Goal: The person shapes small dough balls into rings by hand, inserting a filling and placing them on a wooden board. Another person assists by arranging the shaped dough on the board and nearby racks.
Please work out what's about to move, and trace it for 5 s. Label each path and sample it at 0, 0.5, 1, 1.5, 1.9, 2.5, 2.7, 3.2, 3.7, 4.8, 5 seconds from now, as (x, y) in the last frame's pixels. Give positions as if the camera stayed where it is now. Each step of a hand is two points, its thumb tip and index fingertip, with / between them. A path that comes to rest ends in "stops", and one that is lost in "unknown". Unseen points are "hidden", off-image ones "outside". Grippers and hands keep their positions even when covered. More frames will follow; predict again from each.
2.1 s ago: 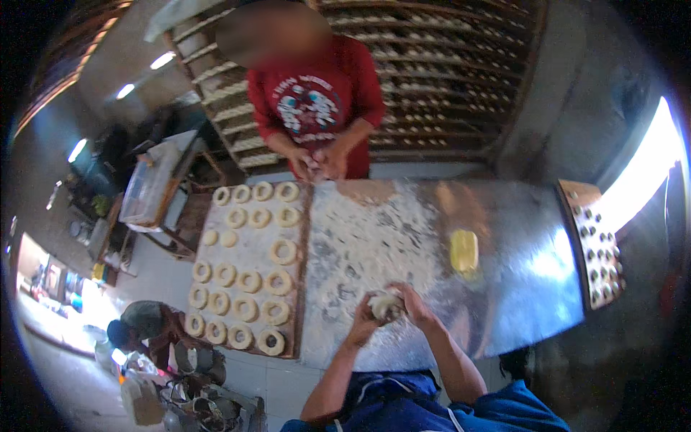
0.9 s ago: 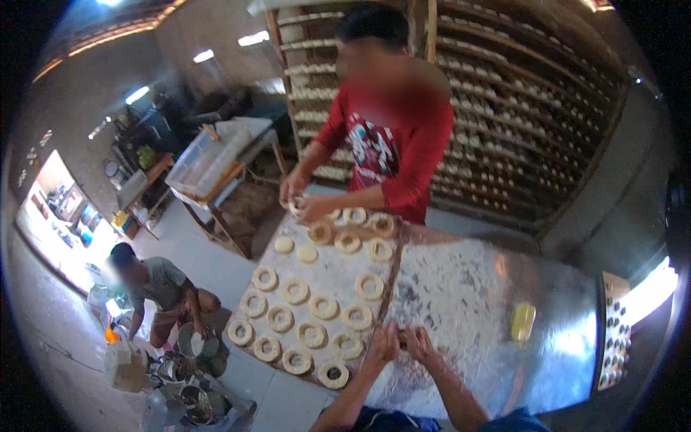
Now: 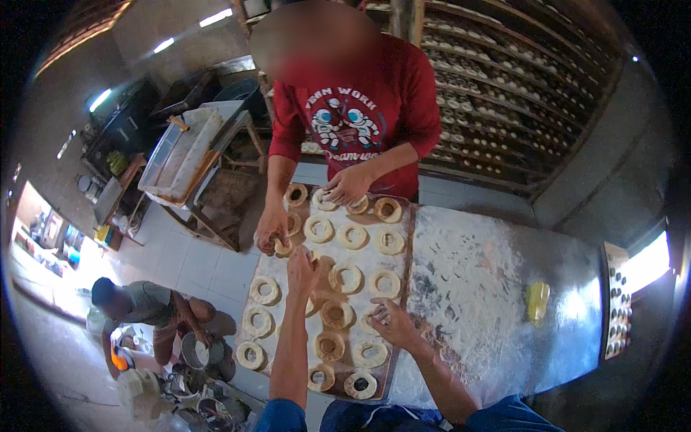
round dough piece: (310, 258) (454, 338) (475, 338) (479, 343) (473, 342) (398, 326) (363, 318) (315, 265) stops
left hand: (316, 262)/(306, 254) (447, 346)/(441, 337) (478, 338)/(475, 332) (474, 343)/(478, 337) (460, 330)/(462, 333) (382, 312)/(390, 318) (351, 304)/(357, 311) (299, 251)/(295, 254) (317, 264)/(309, 258) (391, 402)/(391, 397) (413, 390)/(413, 385)
right hand: (369, 321)/(375, 301) (458, 339)/(465, 329) (479, 340)/(485, 327) (498, 323)/(485, 333) (486, 327)/(471, 327) (410, 313)/(407, 317) (367, 310)/(371, 315) (324, 269)/(334, 247) (429, 358)/(430, 347) (522, 366)/(516, 372) (521, 368)/(520, 366)

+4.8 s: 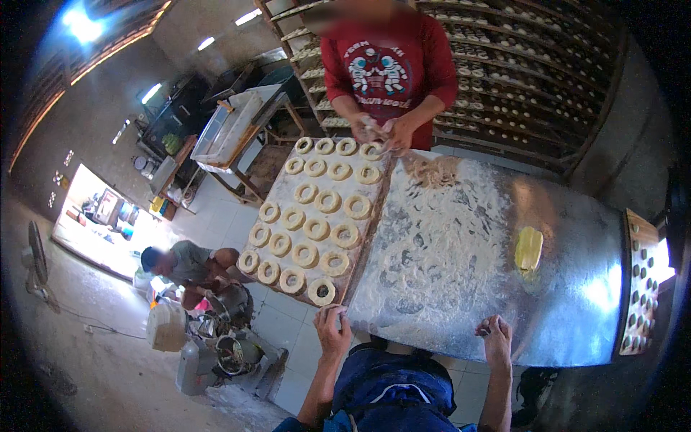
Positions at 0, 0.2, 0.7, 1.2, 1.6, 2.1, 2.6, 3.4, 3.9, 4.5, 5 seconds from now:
round dough piece: hidden hidden hidden hidden hidden (335, 289) (328, 295) (449, 286) (445, 292) (440, 293) (414, 292)
round dough piece: hidden hidden hidden hidden hidden (301, 276) (311, 279) (423, 274) stops
left hand: (344, 313)/(344, 308) (367, 308)/(367, 301) (400, 316)/(400, 308) (337, 321)/(335, 315) (294, 313)/(294, 308) (289, 297)/(289, 291) (309, 283)/(302, 271) (438, 289)/(433, 272) (444, 289)/(444, 278) (434, 282)/(435, 284) (408, 279)/(416, 280)
right hand: (495, 316)/(489, 324) (496, 320)/(497, 319) (484, 334)/(490, 331) (458, 308)/(466, 305) (400, 312)/(403, 307) (363, 301)/(364, 295) (330, 298)/(330, 285) (457, 292)/(465, 283) (452, 297)/(453, 280) (455, 275)/(439, 294) (419, 275)/(413, 289)

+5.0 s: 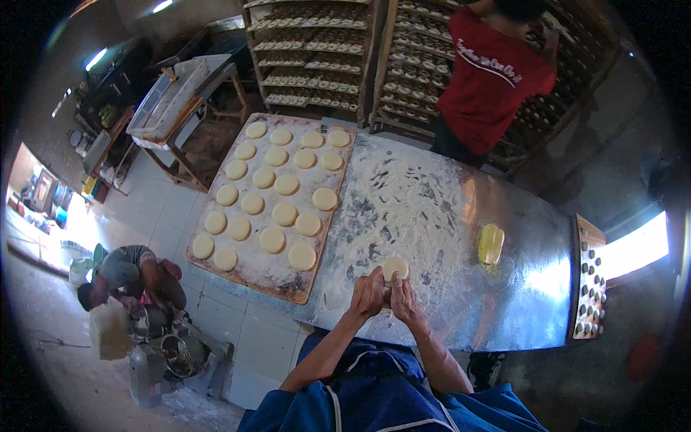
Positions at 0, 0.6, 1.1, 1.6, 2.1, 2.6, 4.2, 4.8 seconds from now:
round dough piece: (388, 289) (330, 294) (291, 280) stops
round dough piece: (301, 256) (301, 256) (301, 256) (303, 257) (393, 282) (429, 286) (390, 290) (362, 283)
round dough piece: (272, 241) (272, 241) (272, 241) (272, 241) (276, 241) (396, 259) (387, 245) (387, 245)
left hand: (380, 275)/(385, 275) (316, 278)/(322, 287) (271, 269)/(279, 274) (290, 278)/(285, 274) (278, 246)/(271, 238) (417, 286)/(412, 276) (382, 270)/(387, 277) (347, 264)/(356, 276)
right hand: (393, 272)/(382, 285) (332, 288)/(329, 287) (299, 286)/(306, 271) (308, 264)/(301, 250) (393, 292)/(395, 278) (425, 294)/(436, 287) (399, 274)/(388, 274) (373, 267)/(363, 276)

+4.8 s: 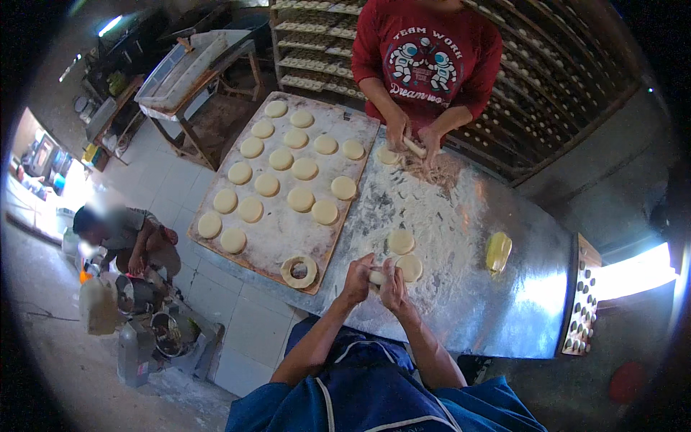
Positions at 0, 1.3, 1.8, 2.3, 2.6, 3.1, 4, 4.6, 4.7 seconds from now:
round dough piece: (377, 278) (319, 234) stops
round dough piece: (324, 212) (324, 212) (323, 212) (327, 242) (318, 241) (430, 255) (439, 278) (416, 271) (406, 271)
round dough piece: (300, 199) (300, 199) (300, 199) (301, 201) (280, 216) (386, 252) stops
left hand: (364, 258)/(369, 270) (307, 235)/(304, 228) (304, 222)/(299, 213) (304, 203)/(294, 195) (281, 214)/(270, 209) (389, 257)/(385, 240) (436, 279)/(436, 264) (411, 259)/(408, 266) (396, 253)/(400, 263)
right hand: (388, 263)/(374, 270) (326, 243)/(337, 232) (326, 215)/(323, 202) (328, 247)/(331, 232) (317, 251)/(316, 237) (430, 259)/(437, 250) (448, 267)/(439, 263) (427, 259)/(420, 256) (421, 259)/(414, 252)

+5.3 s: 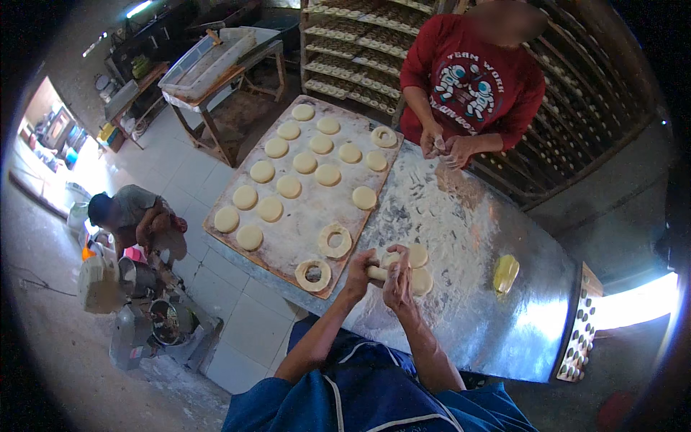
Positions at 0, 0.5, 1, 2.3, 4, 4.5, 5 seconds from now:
round dough piece: (378, 273) (339, 267) (294, 258) (280, 256) stops
round dough piece: (270, 208) (270, 208) (270, 208) (418, 294) (382, 281) (336, 252) (303, 225)
round dough piece: (249, 238) (249, 238) (249, 238) (341, 268) (408, 297) stops
left hand: (369, 259)/(371, 270) (329, 248)/(339, 260) (278, 245)/(289, 254) (340, 274)/(333, 263) (368, 266)/(375, 273) (316, 238)/(328, 246) (292, 206)/(286, 209)
right hand: (393, 260)/(391, 247) (352, 253)/(352, 239) (294, 259)/(302, 233) (407, 299)/(412, 290) (399, 263)/(390, 258) (338, 242)/(339, 233) (322, 229)/(333, 205)

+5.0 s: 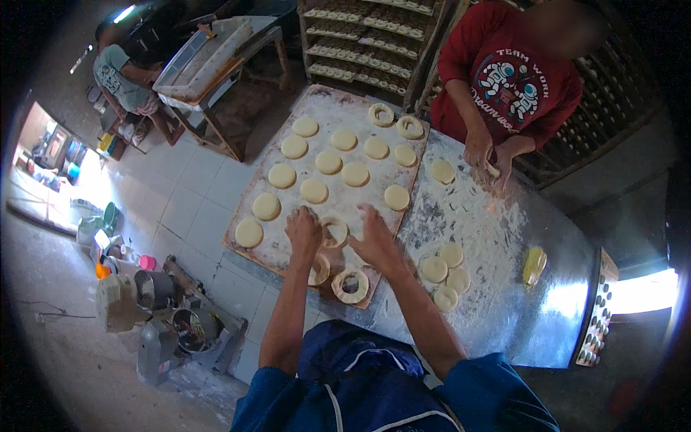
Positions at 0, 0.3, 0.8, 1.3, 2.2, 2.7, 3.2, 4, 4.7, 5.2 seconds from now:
round dough piece: (434, 269) (435, 270) (457, 285) (488, 309) (426, 288) (336, 273) (294, 267) (282, 253) (287, 258) (287, 258)
round dough piece: (248, 233) (248, 233) (248, 233) (248, 233) (248, 233) (248, 233) (248, 233) (248, 233) (281, 232) (442, 270)
round dough piece: (266, 206) (266, 206) (266, 206) (266, 206) (266, 206) (266, 206) (266, 206) (264, 207) (448, 244) (482, 270)
left hand: (318, 212)/(312, 214) (332, 224)/(324, 216) (451, 287)/(450, 284) (478, 307)/(478, 293) (403, 266)/(412, 275) (318, 257)/(327, 265) (281, 250)/(297, 258) (280, 248)/(271, 245) (290, 236)/(278, 230) (474, 275)/(469, 263)
right hand: (356, 236)/(365, 210) (431, 272)/(436, 258) (457, 290)/(463, 275) (493, 307)/(486, 285) (442, 272)/(433, 263) (344, 252)/(340, 242) (294, 254)/(299, 240) (272, 210)/(268, 193) (441, 255)/(446, 243) (479, 275)/(488, 269)

